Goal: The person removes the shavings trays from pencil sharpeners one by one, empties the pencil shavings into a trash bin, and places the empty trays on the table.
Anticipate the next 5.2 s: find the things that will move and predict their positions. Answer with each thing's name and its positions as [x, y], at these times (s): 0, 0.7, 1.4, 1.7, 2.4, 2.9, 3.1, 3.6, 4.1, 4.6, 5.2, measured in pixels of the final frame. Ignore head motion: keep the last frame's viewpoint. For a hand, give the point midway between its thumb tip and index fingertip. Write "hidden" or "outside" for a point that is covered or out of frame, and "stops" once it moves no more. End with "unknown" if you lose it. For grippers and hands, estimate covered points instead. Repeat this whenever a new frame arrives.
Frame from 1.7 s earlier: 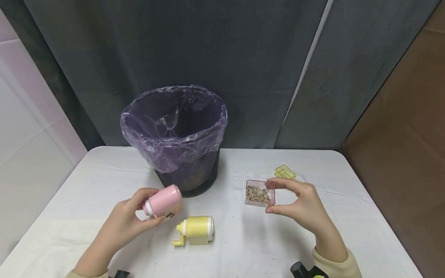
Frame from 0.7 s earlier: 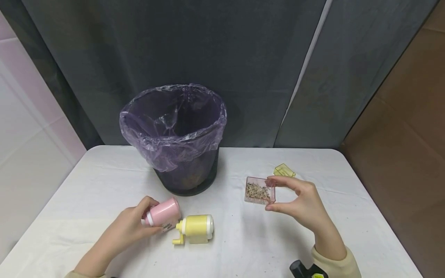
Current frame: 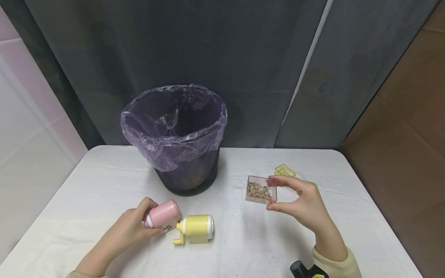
clear pink shavings tray: [261, 190] [262, 185] [264, 175] [264, 170] [263, 161] [260, 155] [258, 153] [255, 145] [249, 132] [238, 120] [224, 111]
left hand: [152, 220] [153, 218] [140, 185] [129, 166] [129, 142] [135, 140] stops
right hand: [259, 192] [260, 188] [262, 179] [262, 173] [262, 165] [259, 160] [257, 158] [254, 150] [248, 138] [237, 126] [223, 117]

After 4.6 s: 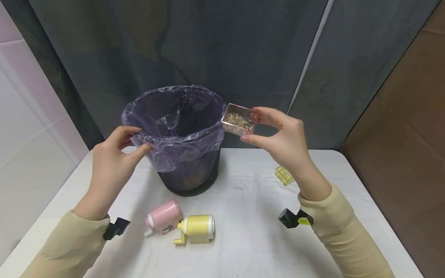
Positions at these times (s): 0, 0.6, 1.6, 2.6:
clear pink shavings tray: [239, 120] [225, 112] [212, 105] [211, 105]
right hand: [238, 126] [224, 118] [209, 108] [208, 108]

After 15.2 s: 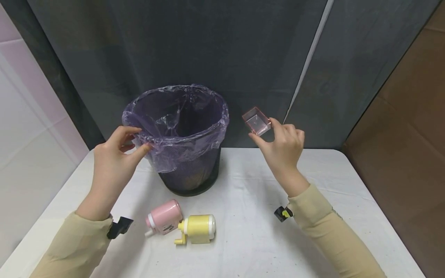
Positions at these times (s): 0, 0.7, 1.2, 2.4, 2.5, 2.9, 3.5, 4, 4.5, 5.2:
clear pink shavings tray: [257, 121] [259, 136] [260, 144] [261, 163] [261, 164] [260, 170] [262, 175] [262, 179] stops
right hand: [250, 128] [252, 143] [253, 150] [254, 168] [254, 169] [253, 174] [255, 179] [255, 182] stops

